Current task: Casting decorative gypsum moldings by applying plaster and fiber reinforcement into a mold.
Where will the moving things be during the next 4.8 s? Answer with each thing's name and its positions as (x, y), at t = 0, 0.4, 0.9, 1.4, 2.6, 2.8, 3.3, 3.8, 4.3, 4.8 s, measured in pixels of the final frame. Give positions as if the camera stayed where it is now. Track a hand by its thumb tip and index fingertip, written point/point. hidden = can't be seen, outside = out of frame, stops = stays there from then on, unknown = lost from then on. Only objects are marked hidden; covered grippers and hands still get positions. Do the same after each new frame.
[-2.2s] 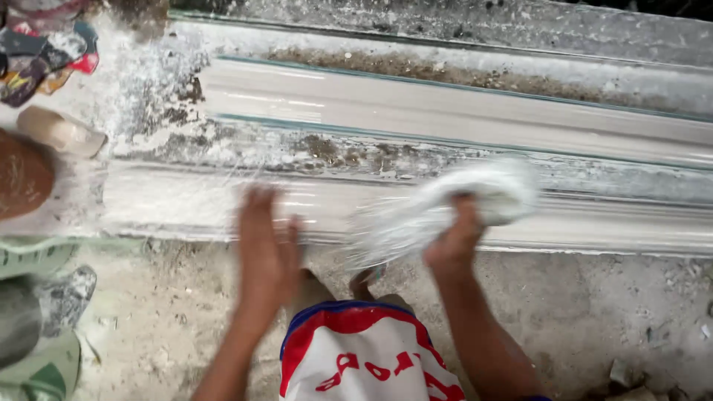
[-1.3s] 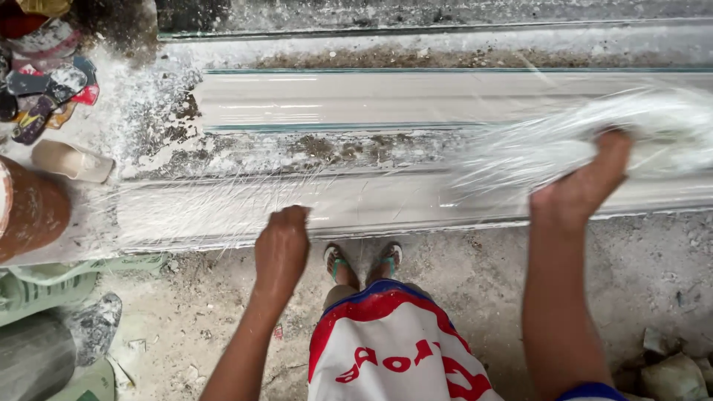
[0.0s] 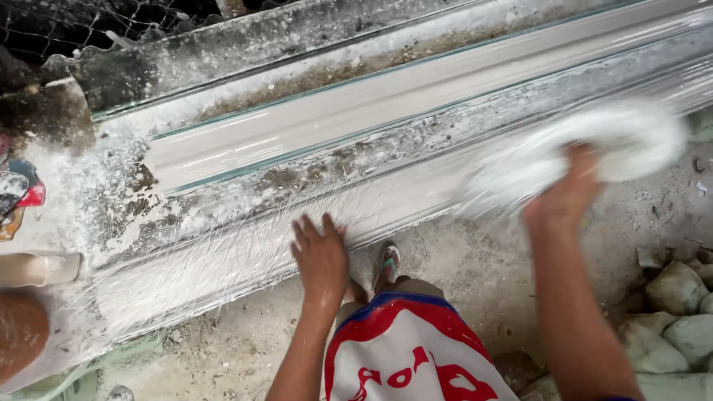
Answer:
bundle of white fiberglass strands: (579, 143) (625, 110) (611, 83) (551, 112) (568, 128) (651, 84) (623, 108) (617, 115) (651, 87) outside
left hand: (346, 225)/(332, 212) (365, 221)/(362, 224) (425, 208)/(426, 203) (493, 198)/(493, 185) (526, 180)/(516, 176) (500, 183)/(494, 185) (524, 181)/(519, 182) (573, 169)/(569, 163) (618, 139)/(605, 136) (560, 148)/(542, 142)
right hand: (580, 143)/(573, 140) (617, 112)/(609, 110) (607, 92)/(595, 88) (545, 117)/(540, 105) (579, 120)/(567, 116) (660, 83)/(644, 79) (639, 101)/(629, 92) (619, 111)/(621, 100) (664, 80)/(654, 81) outside/(708, 52)

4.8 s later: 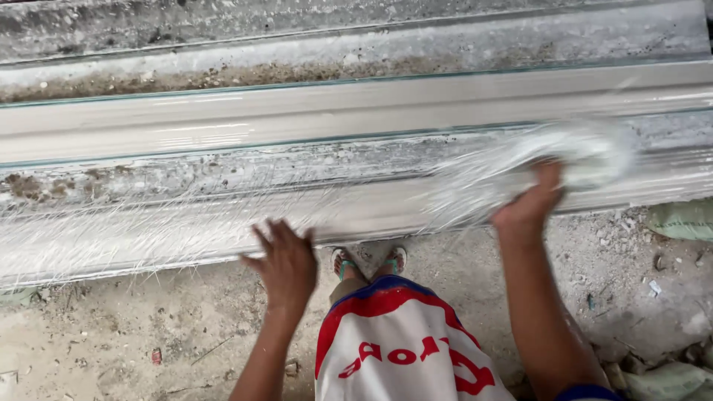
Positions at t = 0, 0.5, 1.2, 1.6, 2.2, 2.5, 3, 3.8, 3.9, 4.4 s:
bundle of white fiberglass strands: (535, 159) (646, 170) (612, 183) outside outside (620, 181) (628, 195) outside outside outside
left hand: (312, 231)/(292, 219) (333, 227)/(324, 221) (407, 214)/(392, 204) (417, 216)/(406, 213) (450, 211)/(448, 203) (531, 230)/(529, 213) (541, 230)/(531, 205) (565, 218)/(565, 208) (557, 210)/(546, 199) (589, 205)/(586, 197)
right hand: (534, 160)/(524, 161) (669, 178)/(650, 159) (612, 193)/(603, 183) outside outside (636, 180)/(626, 165) (672, 197)/(671, 177) outside outside outside

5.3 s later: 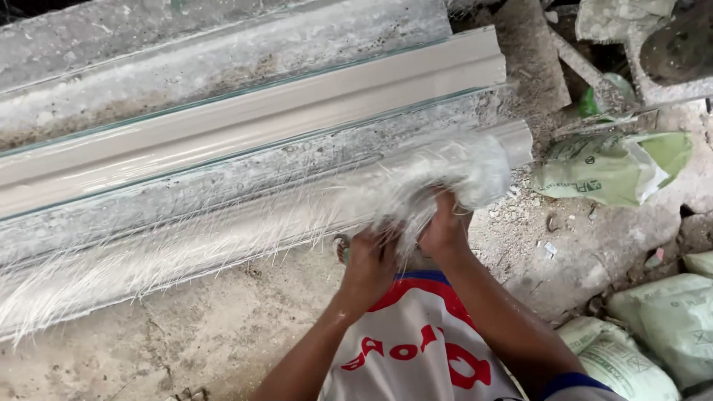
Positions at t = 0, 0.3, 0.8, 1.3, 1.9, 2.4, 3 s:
bundle of white fiberglass strands: (440, 178) (656, 90) (676, 58) (648, 59) (708, 49) (684, 68) (711, 81)
left hand: (388, 233)/(391, 219) (348, 206)/(340, 203) (380, 207)/(379, 199) (430, 194)/(424, 198) (436, 186)/(433, 182) (474, 174)/(467, 179) (526, 152)/(522, 151)
right hand: (450, 177)/(461, 169) (650, 106)/(623, 90) (660, 66)/(629, 63) (653, 66)/(616, 63) (706, 64)/(679, 53) (680, 80)/(657, 62) outside/(695, 78)

